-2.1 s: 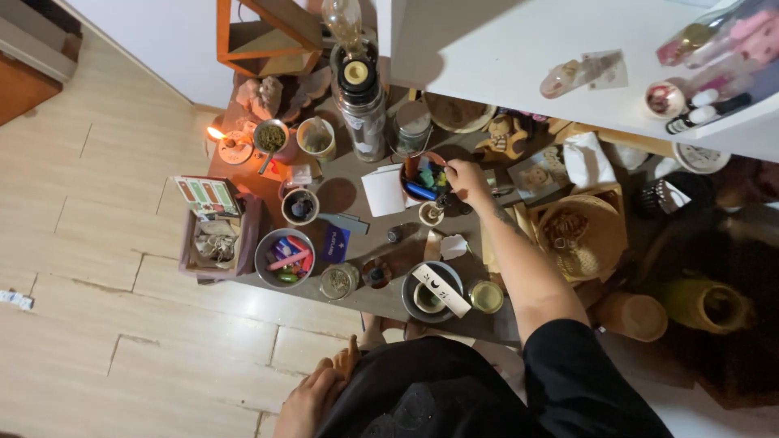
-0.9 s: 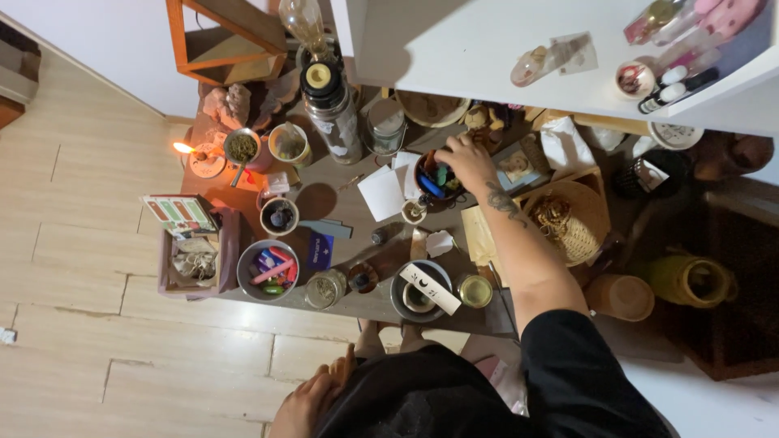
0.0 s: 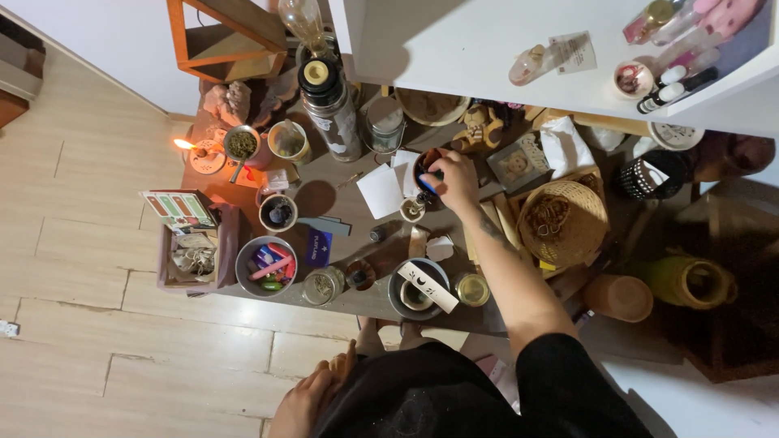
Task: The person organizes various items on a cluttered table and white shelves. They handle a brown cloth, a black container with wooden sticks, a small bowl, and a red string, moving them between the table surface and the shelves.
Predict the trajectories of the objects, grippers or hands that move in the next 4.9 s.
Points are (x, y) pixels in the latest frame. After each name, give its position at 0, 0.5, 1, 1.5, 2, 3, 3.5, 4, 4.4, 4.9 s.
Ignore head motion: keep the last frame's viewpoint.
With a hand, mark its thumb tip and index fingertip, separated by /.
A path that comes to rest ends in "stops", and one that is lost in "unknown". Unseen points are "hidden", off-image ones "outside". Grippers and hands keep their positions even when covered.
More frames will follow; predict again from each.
terracotta bowl with blue lighter and trinkets: (433, 172) (433, 172) (433, 172) (437, 171) (487, 154) outside outside outside hidden hidden
brown cloth: (343, 364) (340, 368) (338, 367) (340, 364) (349, 346) hidden hidden (322, 349) (291, 354) (334, 360)
right hand: (426, 172)/(434, 169) (440, 163)/(443, 161) (446, 201)/(445, 194) (440, 198)/(436, 192) (507, 194)/(502, 185) outside outside outside (664, 61)/(632, 57) (461, 229)/(456, 225)

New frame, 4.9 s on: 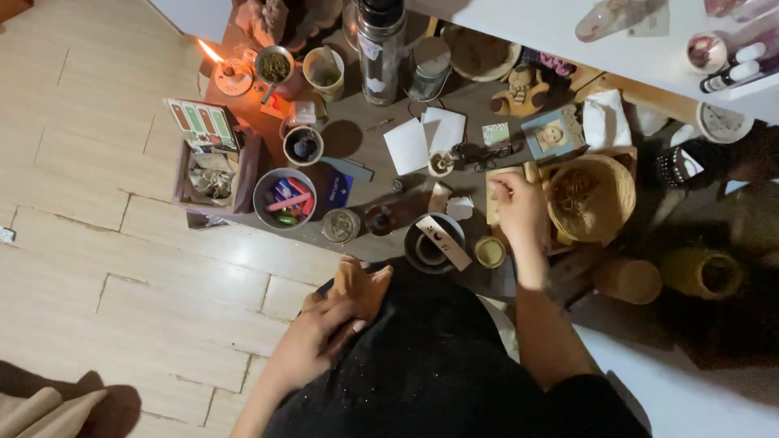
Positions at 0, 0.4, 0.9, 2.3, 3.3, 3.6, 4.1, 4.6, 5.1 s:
brown cloth: (360, 287) (360, 301) (363, 302) (349, 288) (291, 304) (281, 294) (326, 279) (375, 301) (365, 309)
small white paper scrap: (459, 208) (459, 208) (459, 208) (342, 292) (248, 309) hidden hidden hidden hidden
folded beige paper packet: (439, 197) (437, 198) (458, 186) (453, 182) (453, 182) (453, 182) (453, 182) (452, 183) (462, 189)
left hand: (360, 323)/(358, 325) (357, 336)/(349, 344) (362, 339)/(361, 341) (333, 305)/(343, 312) (238, 306)/(241, 310) (114, 212)/(94, 223) (321, 295)/(314, 280) (366, 337)/(358, 324) (340, 307)/(348, 300)
right hand: (495, 185)/(491, 180) (453, 198)/(445, 193) (462, 193)/(477, 174) (334, 311)/(313, 263) (294, 293)/(295, 283) (285, 290)/(295, 289) (331, 287)/(328, 264) (464, 183)/(461, 166) (460, 199)/(467, 185)

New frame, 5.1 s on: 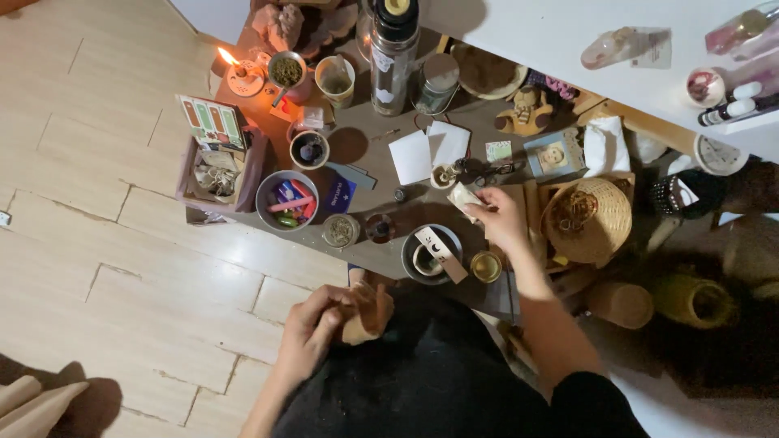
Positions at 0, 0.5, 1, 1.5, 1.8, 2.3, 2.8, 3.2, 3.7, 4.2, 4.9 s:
brown cloth: (366, 313) (389, 277) (370, 286) (294, 296) (251, 310) (246, 324) (274, 268) (262, 276) (251, 283) (268, 325) (269, 320)
folded beige paper packet: (465, 201) (404, 239) (390, 241) (374, 194) (271, 163) (247, 158) (240, 220) (243, 225) (253, 187) (215, 173) (230, 182)
left hand: (342, 309)/(350, 303) (388, 248)/(386, 233) (351, 242)/(364, 237) (262, 284)/(267, 278) (218, 291)/(224, 293) (213, 307)/(221, 308) (218, 237)/(219, 219) (225, 249)/(219, 228) (219, 266)/(208, 242) (234, 313)/(246, 317) (234, 316)/(239, 299)
right hand: (463, 210)/(471, 198) (404, 260)/(403, 226) (394, 251)/(388, 225) (364, 201)/(366, 181) (252, 179)/(255, 146) (235, 172)/(226, 155) (244, 207)/(215, 207) (221, 221)/(220, 209) (240, 192)/(244, 180) (208, 171)/(212, 160) (210, 168)/(219, 168)

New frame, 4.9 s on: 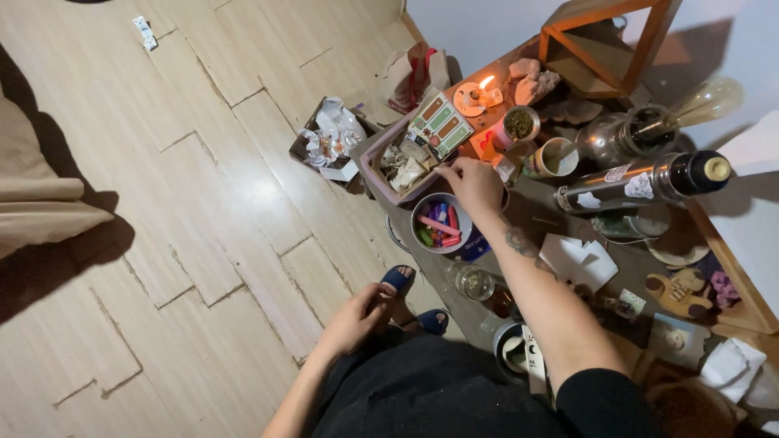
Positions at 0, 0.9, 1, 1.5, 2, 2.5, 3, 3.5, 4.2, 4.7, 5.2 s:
brown cloth: (387, 319) (481, 344) (510, 362) (530, 390) (599, 331) (590, 332) stops
left hand: (384, 305)/(392, 292) (529, 370)/(521, 354) (596, 421)/(586, 402) (609, 407)/(630, 402) outside outside outside outside outside outside outside
right hand: (442, 171)/(445, 174) (542, 428)/(583, 414) (563, 434)/(606, 423) (598, 432)/(621, 419) (656, 383)/(680, 379) (666, 434)/(684, 429) outside outside outside outside outside

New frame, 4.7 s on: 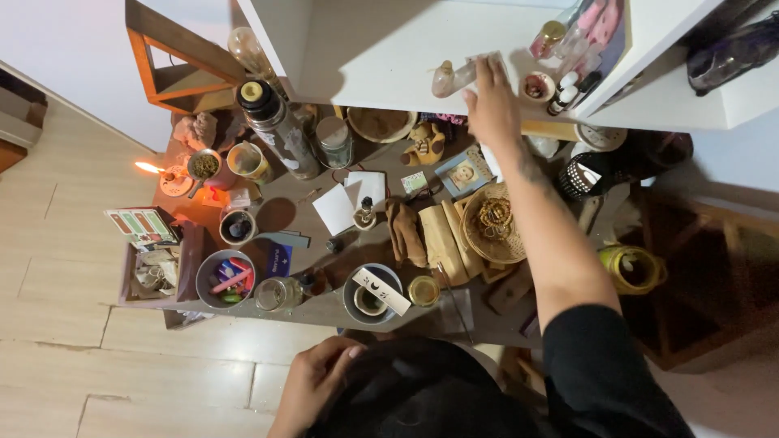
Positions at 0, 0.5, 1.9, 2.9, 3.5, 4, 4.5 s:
clear sachet with white label: (491, 69) (449, 144) (499, 224) stops
small green and white packet: (414, 183) (414, 183) (411, 177) (315, 294) (360, 128) (427, 19) outside
left hand: (358, 347)/(363, 349) (323, 352)/(338, 353) (326, 355)/(337, 358) (292, 308)/(298, 304) (268, 341)/(280, 343) (260, 377)/(269, 372) (270, 371)/(279, 365)
right hand: (464, 91)/(482, 55) (451, 147)/(440, 155) (399, 174)/(434, 164) (304, 299)/(306, 294) (361, 126)/(360, 121) unknown

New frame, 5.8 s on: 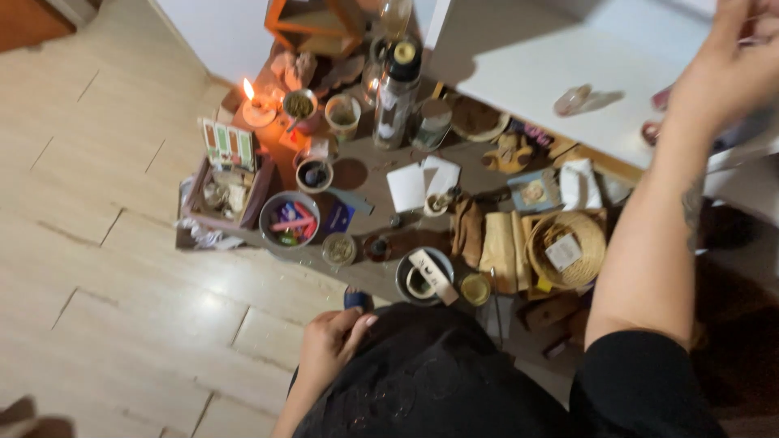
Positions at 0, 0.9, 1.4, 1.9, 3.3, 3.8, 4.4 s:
small glass bottle with black cap: (449, 196) (448, 200) (470, 196) hidden hidden hidden hidden
red string: (429, 152) (429, 152) (429, 152) (429, 152) (450, 136) (451, 133) (297, 253)
white folded paper: (441, 174) (441, 174) (441, 174) (441, 174) (534, 146) (509, 173) (470, 174)
left hand: (369, 317)/(361, 328) (385, 323)/(390, 318) (392, 321)/(394, 316) (391, 323)/(392, 319) (372, 305)/(377, 299) (477, 241)/(420, 147) (280, 237)/(295, 246)
right hand: outside/(736, 9) (438, 210)/(443, 201) (472, 187)/(471, 184) (451, 196)/(462, 185) (471, 136)/(471, 135) (481, 121)/(489, 115) (293, 267)/(294, 263)

